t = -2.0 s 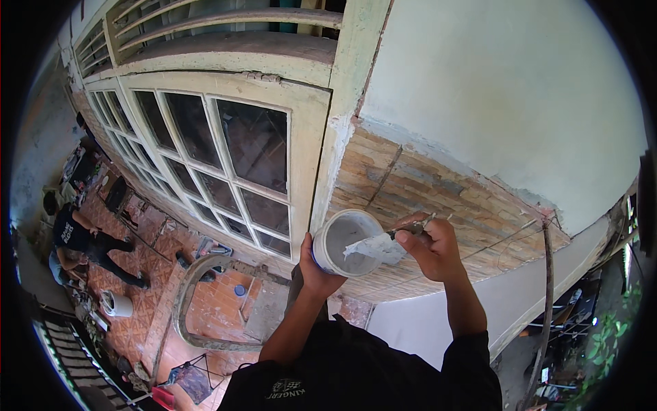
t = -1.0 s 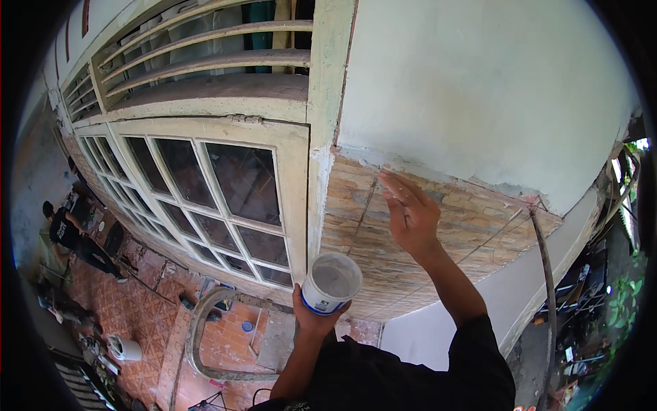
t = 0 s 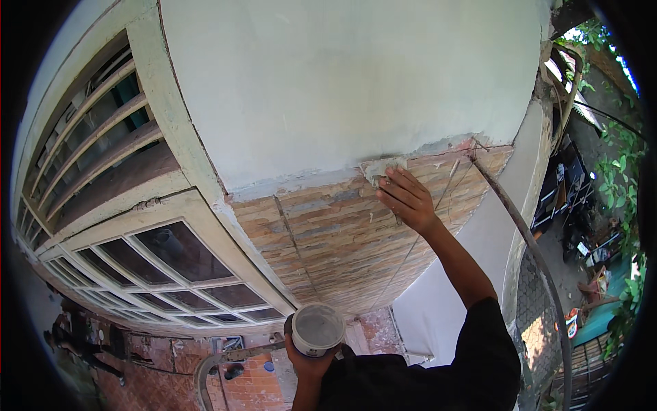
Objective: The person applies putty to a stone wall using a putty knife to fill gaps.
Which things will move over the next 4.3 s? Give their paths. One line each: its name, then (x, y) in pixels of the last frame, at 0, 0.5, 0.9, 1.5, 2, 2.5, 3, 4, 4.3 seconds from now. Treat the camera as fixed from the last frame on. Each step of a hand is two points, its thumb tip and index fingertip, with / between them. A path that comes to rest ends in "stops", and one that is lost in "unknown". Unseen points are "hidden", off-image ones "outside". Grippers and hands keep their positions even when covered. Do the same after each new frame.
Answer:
white plastic putty tub with blue band: (317, 330) (314, 325) (320, 321) (326, 319) (330, 317) (337, 318) (329, 316) (329, 315) (320, 321)
flat metal putty knife: (384, 176) (388, 177) (386, 172) (386, 177) (397, 202) (376, 178) (373, 175) (359, 179) (362, 177)
left hand: (287, 335)/(309, 319) (285, 329)/(304, 314) (301, 326)/(310, 311) (324, 326)/(318, 309) (298, 320)/(319, 305) (306, 322)/(327, 306) (296, 321)/(318, 305) (302, 318)/(320, 305) (303, 327)/(310, 312)
right hand: (387, 195)/(379, 188) (400, 199)/(386, 190) (398, 197)/(380, 184) (395, 200)/(380, 188) (407, 218)/(392, 207) (388, 194)/(376, 181) (383, 195)/(370, 181) (363, 202)/(352, 189) (371, 203)/(356, 190)

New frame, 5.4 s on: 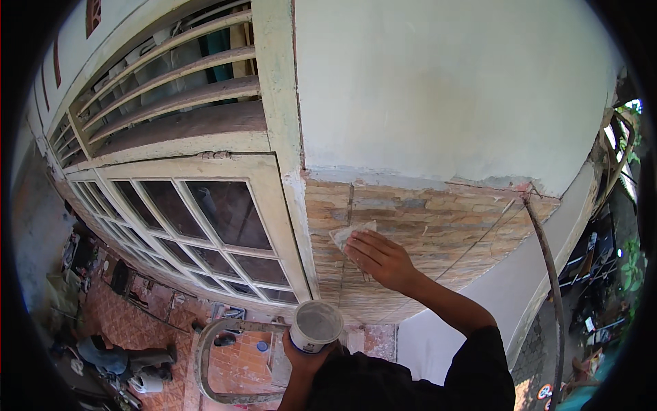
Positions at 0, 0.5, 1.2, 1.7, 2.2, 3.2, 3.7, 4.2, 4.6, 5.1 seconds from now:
white plastic putty tub with blue band: (316, 326) (314, 327) (312, 324) (293, 320) (289, 329) (285, 331) (300, 289) (308, 264) (302, 292) (301, 304)
flat metal putty knife: (354, 239) (344, 214) (316, 211) (301, 279) (299, 347) (291, 340) (328, 272) (331, 203) (331, 183) (323, 183)
left hand: (286, 330)/(308, 317) (284, 330)/(306, 316) (281, 330)/(305, 315) (259, 329)/(280, 307) (250, 334)/(268, 320) (247, 333)/(274, 317) (261, 293)/(287, 270) (271, 279)/(298, 257) (274, 304)/(294, 285) (271, 314)/(291, 296)
right hand: (364, 247)/(356, 234) (350, 241)/(339, 229) (316, 227)/(306, 212) (326, 280)/(298, 278) (304, 343)/(288, 346) (301, 335)/(292, 336) (339, 264)/(333, 261) (341, 222)/(326, 211) (332, 206)/(318, 193) (329, 209)/(313, 197)

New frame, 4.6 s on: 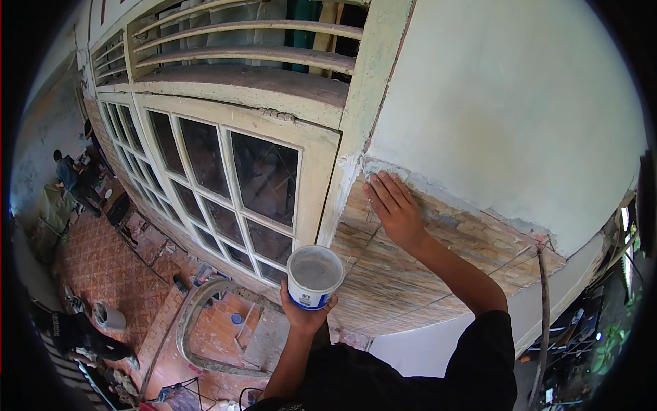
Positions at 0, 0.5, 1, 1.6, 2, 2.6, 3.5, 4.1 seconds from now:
white plastic putty tub with blue band: (314, 276) (310, 287) (308, 290) (302, 295) (311, 292) (321, 294) (315, 286) (320, 294)
flat metal putty knife: (382, 181) (376, 177) (407, 190) (386, 178) (440, 205) (443, 220) (462, 214) (448, 231)
left hand: (283, 280)/(309, 267) (277, 289)/(303, 277) (277, 292)/(303, 281) (272, 298)/(300, 286) (283, 292)/(311, 283) (288, 291)/(315, 285) (289, 286)/(317, 280) (293, 296)/(320, 287)
right hand: (376, 202)/(368, 185) (373, 204)/(364, 188) (397, 214)/(394, 195) (377, 204)/(372, 185) (432, 226)/(429, 210) (430, 242)/(429, 226) (456, 236)/(453, 220) (458, 253)/(454, 233)

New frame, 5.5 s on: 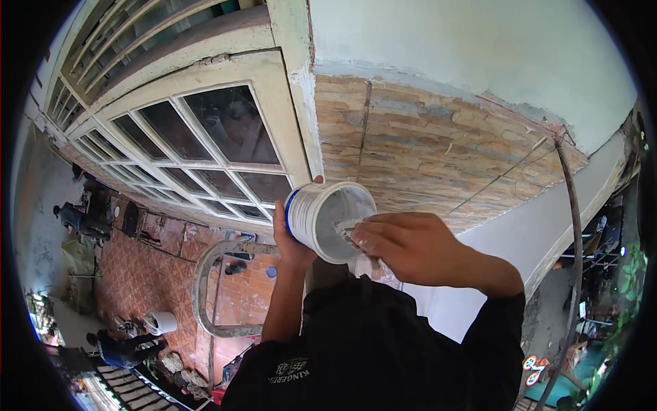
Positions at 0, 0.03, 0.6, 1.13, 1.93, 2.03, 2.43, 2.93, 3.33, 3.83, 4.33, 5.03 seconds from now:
white plastic putty tub with blue band: (331, 221) (332, 224) (333, 230) (337, 231) (334, 217) (345, 219) (373, 239) (349, 241) (356, 241) (362, 208) (357, 236) (374, 227)
flat metal putty knife: (351, 234) (352, 236) (351, 236) (355, 240) (406, 211) (428, 203) (498, 125) (491, 157) (487, 116) (418, 216) (349, 245) (391, 220)
left hand: (273, 201)/(315, 181) (274, 201)/(316, 182) (287, 202)/(325, 190) (295, 200)/(329, 190) (296, 210)/(320, 194) (308, 214)/(334, 201) (361, 236)/(365, 216) (350, 248)/(347, 217) (327, 225)/(353, 217) (318, 190)/(354, 179) (326, 197)/(367, 194) (339, 193)/(375, 199)
right hand: (371, 252)/(358, 236) (369, 258)/(356, 241) (365, 259)/(350, 247) (361, 264)/(351, 252) (428, 204)/(414, 200) (452, 202)/(441, 192) (500, 152)/(497, 133) (496, 175)/(486, 156) (486, 143)/(483, 124) (439, 225)/(432, 207) (363, 256)/(345, 240) (403, 231)/(395, 219)

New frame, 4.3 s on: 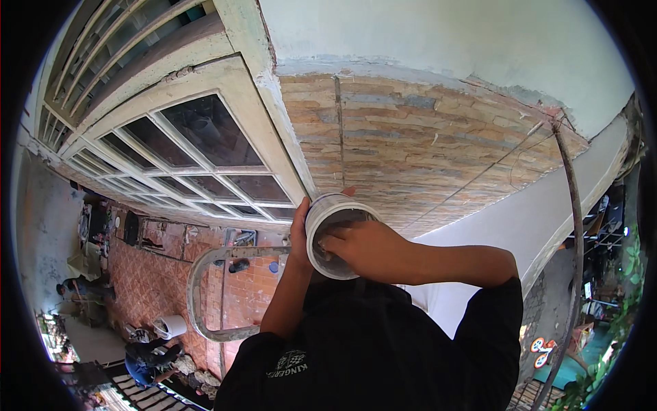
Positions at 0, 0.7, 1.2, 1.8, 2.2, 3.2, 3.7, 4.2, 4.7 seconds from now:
white plastic putty tub with blue band: (341, 234) (360, 223) (367, 197) (377, 200) (369, 211) (287, 246) (292, 250) (298, 253) (289, 245)
flat metal putty knife: (328, 247) (369, 221) (423, 195) (430, 187) (392, 206) (293, 264) (296, 270) (301, 271) (291, 263)
left hand: (305, 197)/(348, 190) (321, 191)/(359, 194) (325, 184)/(364, 174) (327, 187)/(368, 173) (314, 198)/(354, 182) (251, 226)/(273, 196) (243, 240)/(276, 210) (247, 243)/(275, 214) (240, 239)/(266, 207)
right hand: (344, 257)/(325, 242) (382, 232)/(372, 219) (439, 180)/(432, 177) (453, 171)/(446, 159) (412, 203)/(409, 189) (351, 289)/(357, 284) (350, 296)/(345, 289) (348, 295)/(348, 291) (370, 234)/(369, 242)

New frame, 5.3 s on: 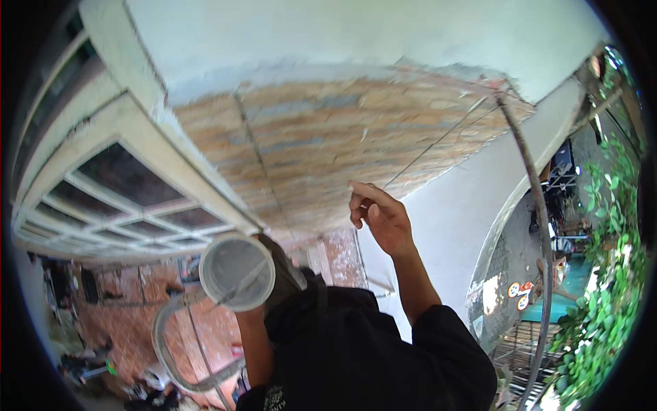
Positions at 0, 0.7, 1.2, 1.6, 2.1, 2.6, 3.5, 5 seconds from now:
white plastic putty tub with blue band: (237, 272) (230, 276) (225, 307) (226, 310) (227, 306) (236, 303) (243, 296) (250, 289)
flat metal putty knife: (242, 283) (233, 291) (230, 324) (232, 327) (236, 318) (243, 317) (251, 307) (256, 302)
left hand: (211, 272)/(232, 238) (210, 274)/(226, 243) (208, 304)/(218, 274) (215, 317)/(224, 301) (206, 307)/(221, 276) (209, 306)/(225, 275) (215, 314)/(226, 288) (216, 307)/(229, 281)
right hand: (373, 208)/(353, 185) (406, 102)/(417, 79) (420, 122)/(441, 100) (321, 282)/(318, 279) (317, 311)/(311, 288) (311, 321)/(303, 301) (317, 309)/(298, 291) (308, 271)/(311, 238)

